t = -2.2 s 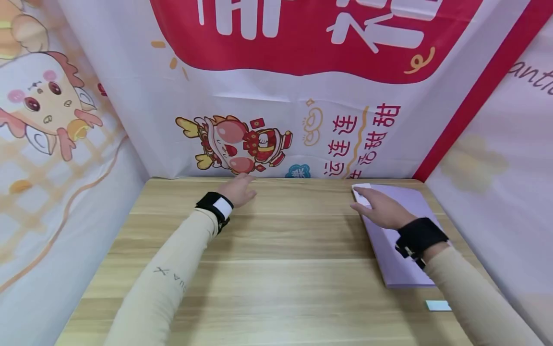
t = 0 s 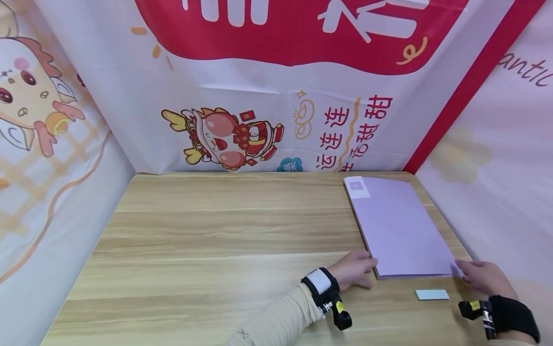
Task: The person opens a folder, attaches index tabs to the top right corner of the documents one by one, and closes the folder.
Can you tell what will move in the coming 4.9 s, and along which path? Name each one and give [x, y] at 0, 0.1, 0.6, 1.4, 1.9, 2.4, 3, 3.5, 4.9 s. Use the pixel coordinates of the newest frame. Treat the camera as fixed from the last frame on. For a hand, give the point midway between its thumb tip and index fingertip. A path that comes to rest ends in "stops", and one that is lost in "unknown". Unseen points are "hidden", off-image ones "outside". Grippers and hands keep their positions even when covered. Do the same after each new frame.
purple folder with documents: [399, 226] [399, 226] [401, 224] [403, 222] [409, 217] [405, 210] [376, 223] [370, 225] [308, 231]

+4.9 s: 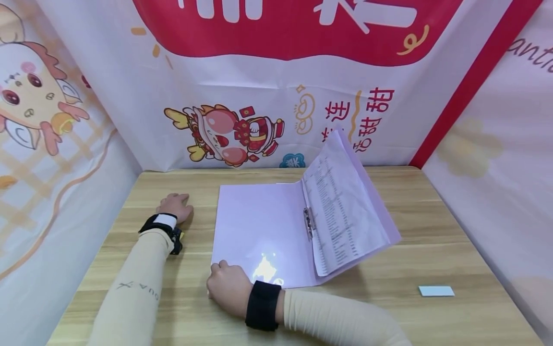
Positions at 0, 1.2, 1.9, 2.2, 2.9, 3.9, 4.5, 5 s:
purple folder with documents: [304, 226] [301, 228] [302, 233] [301, 232] [301, 231] [293, 232] [278, 249] [274, 255]
left hand: [185, 200] [240, 219] [241, 229] [239, 227] [238, 225] [229, 226] [209, 240] [204, 250]
right hand: [211, 285] [313, 218] [343, 226] [341, 228] [327, 221] [299, 224] [286, 240] [279, 242]

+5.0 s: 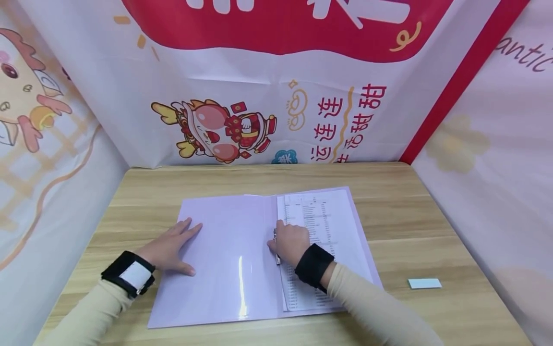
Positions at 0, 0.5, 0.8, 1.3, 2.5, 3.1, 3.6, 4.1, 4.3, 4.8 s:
purple folder with documents: [268, 254] [267, 255] [265, 254] [263, 251] [260, 246] stops
right hand: [272, 240] [275, 247] [270, 246] [269, 245] [282, 233] [322, 246] [372, 261] [413, 265] [417, 271] [422, 282]

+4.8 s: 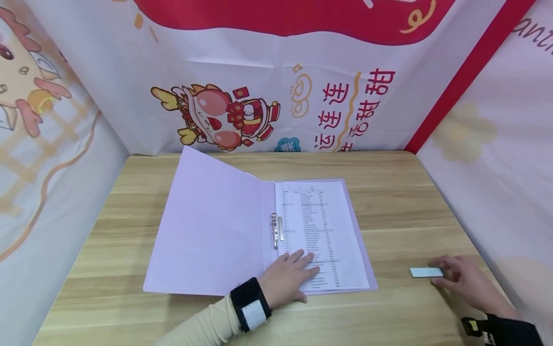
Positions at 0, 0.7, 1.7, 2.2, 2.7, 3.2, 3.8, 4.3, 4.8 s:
light blue index tab pad: [427, 272] [427, 274] [408, 264] [383, 263] [353, 265] [327, 269] [322, 266] [320, 263] [319, 262]
right hand: [425, 273] [426, 277] [409, 267] [384, 267] [354, 268] [329, 272] [322, 267] [320, 262] [320, 263]

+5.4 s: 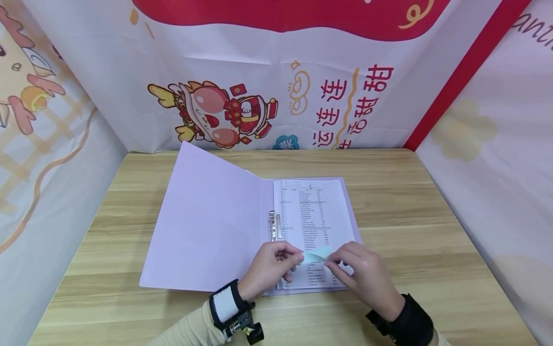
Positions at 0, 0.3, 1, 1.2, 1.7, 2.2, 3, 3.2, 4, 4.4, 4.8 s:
single light blue index tab: [320, 253] [319, 253] [314, 257] [312, 256] [307, 258] [307, 256] [309, 256] [311, 256] [314, 254] [319, 252] [321, 250]
left hand: [299, 256] [301, 256] [304, 251] [303, 249] [312, 269] stops
right hand: [322, 265] [323, 263] [316, 255] [314, 254] [311, 255] [317, 254] [322, 254] [322, 252] [327, 250] [331, 248] [333, 246]

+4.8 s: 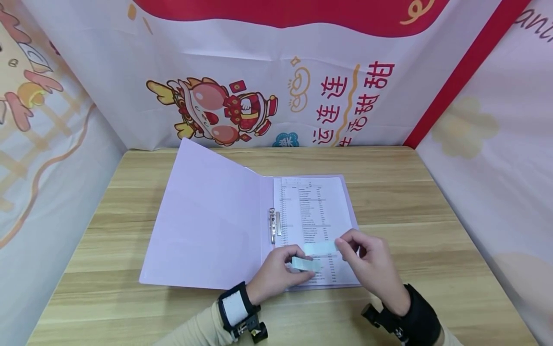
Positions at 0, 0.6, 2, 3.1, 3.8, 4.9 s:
light blue index tab pad: [306, 264] [311, 291] [311, 306] [303, 306] stops
single light blue index tab: [321, 248] [320, 249] [321, 250] [345, 209] [344, 181] [343, 182]
left hand: [309, 268] [314, 298] [306, 312] [318, 211] [326, 174] [332, 200]
right hand: [333, 245] [331, 246] [333, 247] [354, 211] [351, 180] [347, 182]

